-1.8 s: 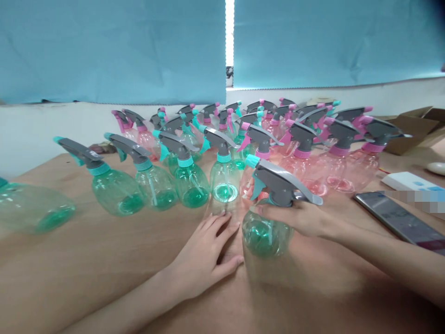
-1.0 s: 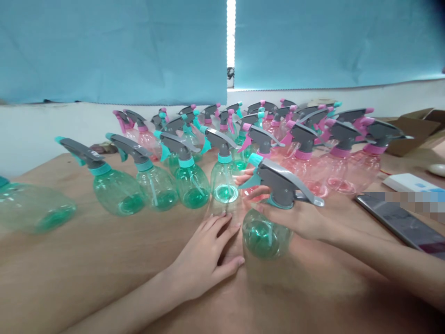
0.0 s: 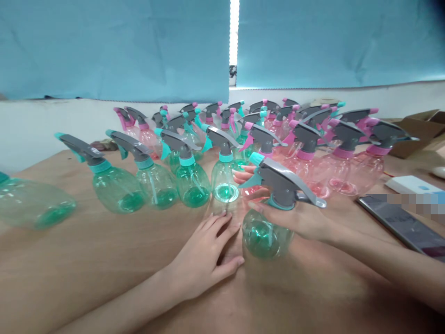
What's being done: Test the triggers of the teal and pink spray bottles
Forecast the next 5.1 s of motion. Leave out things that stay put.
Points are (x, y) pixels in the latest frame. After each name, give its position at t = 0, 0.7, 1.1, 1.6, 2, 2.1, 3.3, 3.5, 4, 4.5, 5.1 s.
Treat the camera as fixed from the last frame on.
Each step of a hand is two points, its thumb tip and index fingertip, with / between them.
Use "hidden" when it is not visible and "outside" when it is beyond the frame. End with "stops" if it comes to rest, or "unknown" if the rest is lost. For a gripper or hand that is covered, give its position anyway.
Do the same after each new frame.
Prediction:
teal spray bottle with grey head: (271, 217) (270, 218) (270, 218) (274, 224) (273, 225) (271, 226) (35, 247) (58, 218) (68, 203) (71, 192) (71, 192)
teal spray bottle with grey head: (114, 183) (114, 183) (114, 183) (114, 183) (114, 183) (114, 183) (114, 183) (114, 183) (114, 183) (114, 195) (119, 244)
left hand: (241, 260)/(242, 226) (240, 260)/(241, 226) (241, 260)/(242, 227) (240, 258)/(242, 227) (240, 258)/(242, 227) (240, 258)/(241, 226) (44, 255)/(45, 228) (61, 224)/(43, 211) (72, 206)/(53, 197) (64, 206)/(36, 190) unknown
right hand: (248, 204)/(235, 180) (252, 207)/(235, 172) (252, 206)/(235, 175) (255, 214)/(253, 205) (253, 214)/(237, 187) (252, 215)/(236, 184) outside/(11, 223) (74, 215)/(91, 201) (86, 208)/(119, 172) (84, 202)/(117, 177) (92, 266)/(127, 228)

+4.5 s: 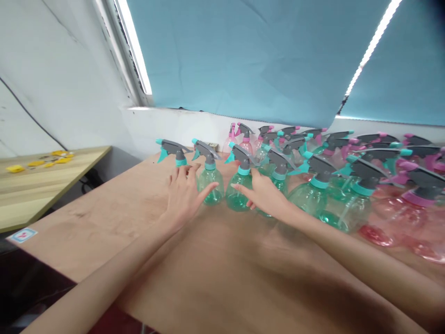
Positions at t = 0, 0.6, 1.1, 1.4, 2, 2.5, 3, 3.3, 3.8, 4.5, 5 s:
teal spray bottle with grey head: (241, 185) (270, 227) (429, 273) outside outside outside outside outside outside outside (444, 262)
right hand: (234, 185)/(244, 171) (273, 238)/(277, 217) outside/(421, 217) outside (434, 238)/(409, 208) outside/(444, 240) (441, 244)/(433, 236) (431, 242)/(434, 241) (427, 241)/(441, 250) (436, 241)/outside (420, 238)/(428, 239)

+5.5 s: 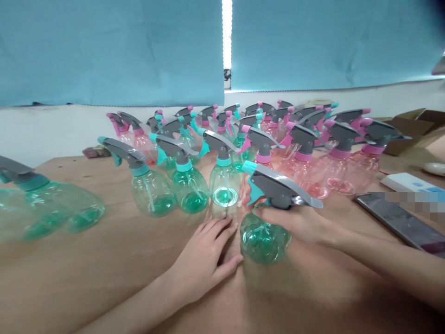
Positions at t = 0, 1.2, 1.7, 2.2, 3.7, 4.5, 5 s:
right hand: (258, 212)/(251, 204) (243, 207)/(232, 181) (247, 228)/(231, 198) (251, 219)/(227, 185) (246, 216)/(227, 181) stops

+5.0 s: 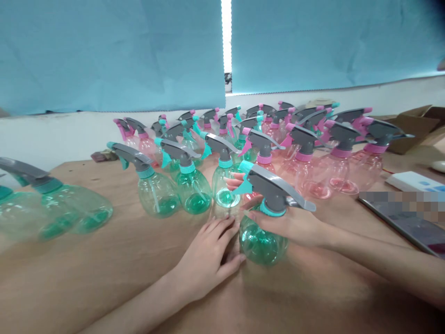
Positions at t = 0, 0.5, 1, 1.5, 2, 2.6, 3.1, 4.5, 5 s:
teal spray bottle with grey head: (266, 225) (266, 225) (268, 226) (269, 226) (267, 226) (267, 226) (266, 225) (267, 226) (228, 243)
left hand: (243, 258)/(242, 228) (243, 258)/(242, 227) (244, 258)/(243, 229) (243, 258)/(243, 229) (243, 257)/(242, 228) (243, 258)/(243, 231) (243, 257)/(242, 227) (243, 258)/(242, 229) (224, 285)/(220, 242)
right hand: (248, 214)/(228, 182) (246, 213)/(229, 184) (257, 217)/(238, 202) (258, 218)/(248, 213) (251, 214)/(243, 209) (240, 218)/(229, 185) (254, 211)/(248, 209) (253, 214)/(245, 211) (206, 225)/(201, 219)

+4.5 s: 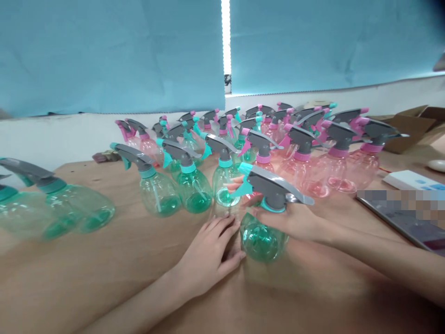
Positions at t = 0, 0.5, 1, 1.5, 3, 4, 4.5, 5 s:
teal spray bottle with grey head: (266, 223) (229, 239) (92, 270) (115, 216) (117, 197) stops
pale teal spray bottle with grey head: (158, 188) (158, 188) (158, 188) (158, 188) (188, 258) (268, 233) (270, 226) (272, 226)
left hand: (243, 255)/(242, 227) (224, 281)/(221, 239) (120, 280)/(82, 242) (125, 224)/(101, 209) (198, 312)/(179, 238) (269, 275)/(253, 214) (250, 260)/(244, 223) (250, 259)/(244, 224)
right hand: (252, 212)/(245, 208) (207, 223)/(203, 216) (5, 288)/(57, 237) (152, 205)/(163, 191) (162, 290)/(192, 241) (260, 219)/(233, 195) (262, 211)/(252, 204) (261, 208)/(247, 197)

